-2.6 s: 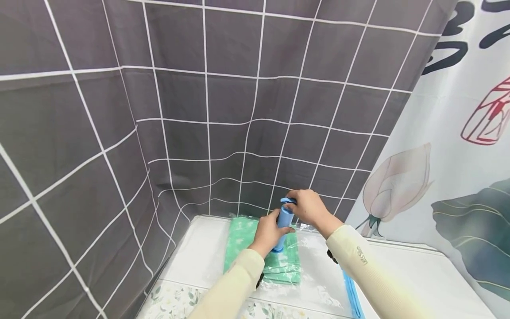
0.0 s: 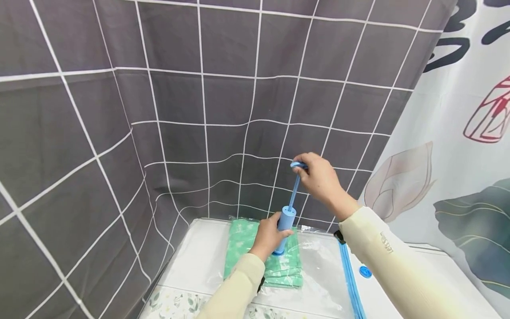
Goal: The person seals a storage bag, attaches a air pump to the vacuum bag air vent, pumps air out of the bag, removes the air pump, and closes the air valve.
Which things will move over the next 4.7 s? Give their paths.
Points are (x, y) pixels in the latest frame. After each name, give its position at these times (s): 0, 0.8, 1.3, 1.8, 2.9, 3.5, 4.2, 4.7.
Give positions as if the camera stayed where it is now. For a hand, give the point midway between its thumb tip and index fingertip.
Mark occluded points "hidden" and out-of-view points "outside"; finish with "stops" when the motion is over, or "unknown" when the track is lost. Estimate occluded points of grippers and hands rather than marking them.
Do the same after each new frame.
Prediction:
right hand: (296, 168) (290, 197) (300, 161) (294, 178) (297, 176) (293, 189) (291, 200) (301, 166)

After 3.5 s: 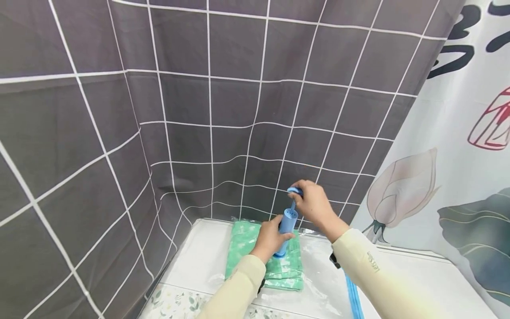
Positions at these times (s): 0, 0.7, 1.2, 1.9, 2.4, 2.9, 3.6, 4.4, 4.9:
right hand: (295, 191) (294, 202) (305, 169) (294, 206) (295, 201) (307, 159) (289, 204) (301, 162) (288, 203)

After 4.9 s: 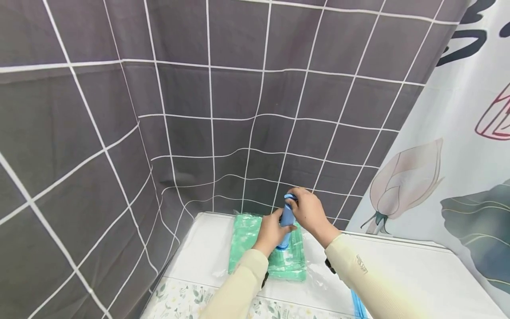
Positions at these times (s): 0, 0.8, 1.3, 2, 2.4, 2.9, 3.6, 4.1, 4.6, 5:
right hand: (291, 197) (305, 156) (297, 182) (297, 184) (305, 158) (294, 194) (300, 176) (304, 163) (294, 197) (297, 189)

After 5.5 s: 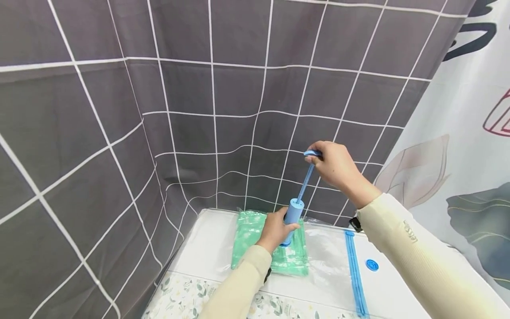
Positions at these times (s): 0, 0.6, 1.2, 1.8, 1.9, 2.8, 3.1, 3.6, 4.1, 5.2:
left hand: (300, 219) (300, 219) (295, 220) (253, 240) stops
right hand: (310, 157) (298, 194) (300, 201) (295, 213) (294, 213) (295, 211) (297, 213) (296, 223) (298, 211) (293, 217)

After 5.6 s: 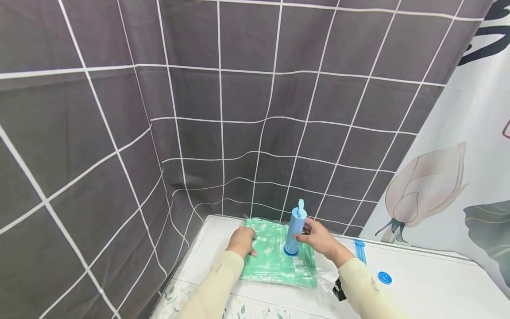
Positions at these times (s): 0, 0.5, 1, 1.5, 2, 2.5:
right hand: (298, 231) (298, 222) stops

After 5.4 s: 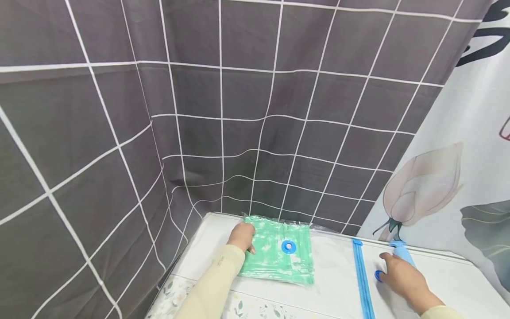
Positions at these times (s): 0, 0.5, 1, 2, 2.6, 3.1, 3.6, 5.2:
round blue valve cap: (379, 276) (376, 273) (349, 262) (300, 240) (291, 245) (286, 245) (285, 243) (283, 247)

